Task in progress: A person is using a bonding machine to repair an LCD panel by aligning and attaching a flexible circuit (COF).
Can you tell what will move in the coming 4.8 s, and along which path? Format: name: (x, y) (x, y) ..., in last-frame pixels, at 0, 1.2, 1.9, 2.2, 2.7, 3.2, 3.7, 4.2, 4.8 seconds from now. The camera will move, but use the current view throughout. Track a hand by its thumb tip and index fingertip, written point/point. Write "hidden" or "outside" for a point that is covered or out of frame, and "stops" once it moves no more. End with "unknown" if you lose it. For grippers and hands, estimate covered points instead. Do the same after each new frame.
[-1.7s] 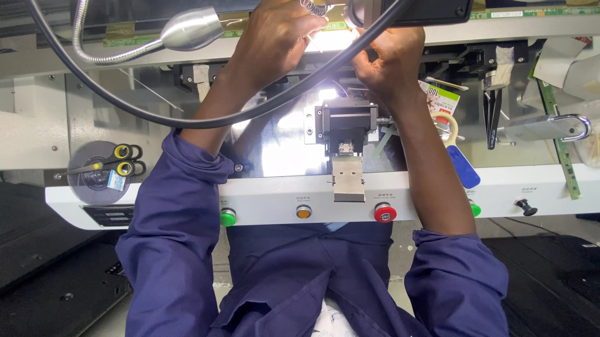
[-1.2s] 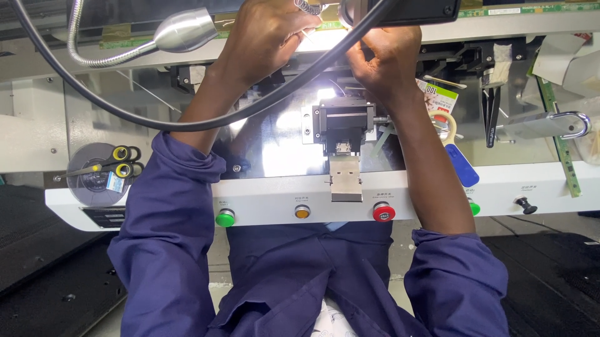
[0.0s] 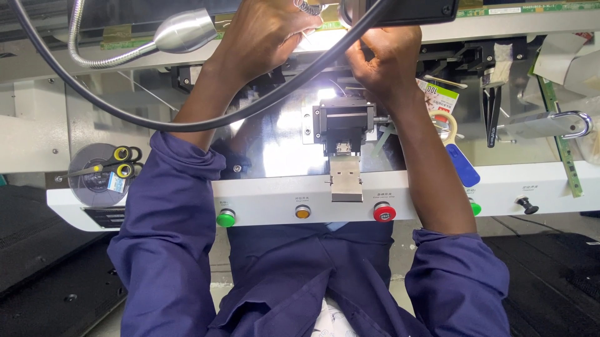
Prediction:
right hand: (356, 35)/(376, 60) (335, 34)/(327, 22) (347, 31)/(335, 18) (350, 31)/(335, 16) (353, 29)/(341, 19) (361, 27)/(371, 56) (366, 28)/(379, 54) (374, 29)/(381, 53) (358, 33)/(356, 36)

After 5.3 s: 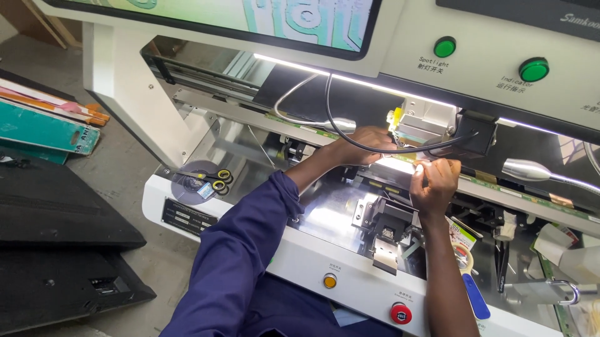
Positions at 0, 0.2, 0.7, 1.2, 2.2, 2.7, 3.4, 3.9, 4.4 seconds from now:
thin cotton swab: hidden hidden hidden hidden (290, 321) (302, 308) stops
left hand: (387, 153)/(387, 155) (389, 154)/(390, 155) (386, 155)/(390, 157) (382, 152)/(391, 154) (299, 317)/(282, 319) (302, 312)/(295, 312) stops
right hand: (420, 167)/(418, 167) (420, 166)/(417, 166) (424, 166)/(421, 166) (425, 166)/(421, 166) (422, 167)/(412, 165) (427, 163)/(439, 148) (423, 147)/(432, 152) (428, 151)/(432, 156) (427, 150)/(434, 159)

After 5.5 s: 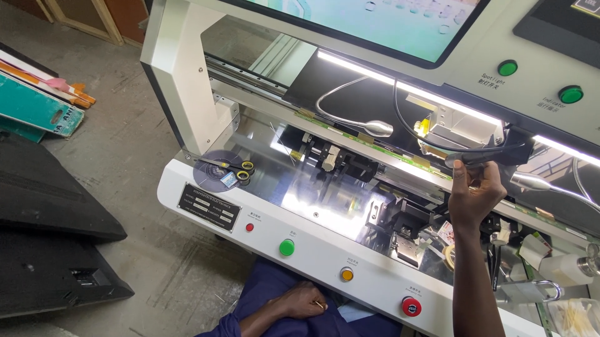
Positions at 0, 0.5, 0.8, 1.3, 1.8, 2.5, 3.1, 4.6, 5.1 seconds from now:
black inspection camera with silver lens: (502, 153) (503, 153) (505, 155) (506, 155) (505, 155) (505, 154) (500, 152) (486, 146) (486, 145)
right hand: (459, 159)/(465, 166) (459, 159)/(467, 167) (462, 159)/(469, 168) (463, 160)/(468, 170) (462, 159)/(469, 169) (462, 159)/(469, 169) (456, 158)/(462, 167) (445, 154)/(452, 160) (435, 154)/(443, 149)

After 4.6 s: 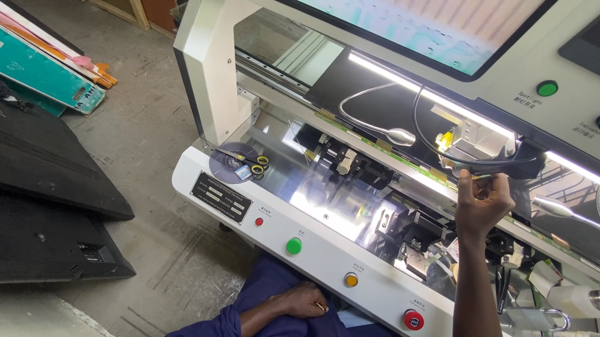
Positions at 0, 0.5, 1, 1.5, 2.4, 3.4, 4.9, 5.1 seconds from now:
black inspection camera with silver lens: (512, 166) (512, 165) (512, 165) (511, 164) (509, 163) (510, 163) (502, 172) (502, 172)
right hand: (468, 169)/(475, 176) (458, 168)/(467, 164) (459, 168)/(464, 167) (456, 167)/(463, 163) (455, 166)/(462, 165) (456, 167)/(463, 163) (463, 200)/(461, 196) (464, 201)/(460, 199)

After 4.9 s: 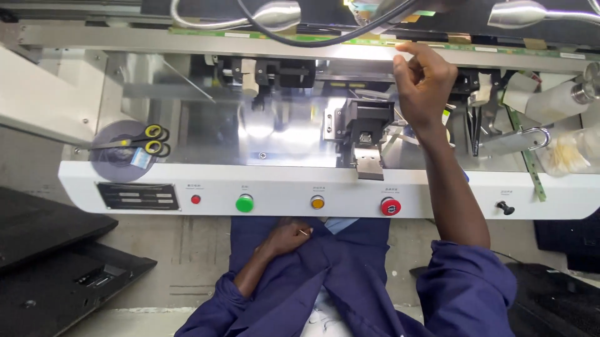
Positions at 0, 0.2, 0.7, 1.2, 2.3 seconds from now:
thin cotton swab: (304, 232) (304, 231) (308, 233) (310, 214) (308, 212)
black inspection camera with silver lens: (427, 5) (427, 5) (427, 5) (432, 13) (433, 19)
left hand: (310, 232)/(299, 238) (313, 230)/(298, 238) (319, 228)/(316, 238) (323, 205)/(309, 210) (323, 207)/(311, 212)
right hand: (398, 57)/(394, 52) (400, 57)/(396, 55) (410, 62)/(404, 57) (436, 41)/(439, 46) (451, 25)/(450, 6)

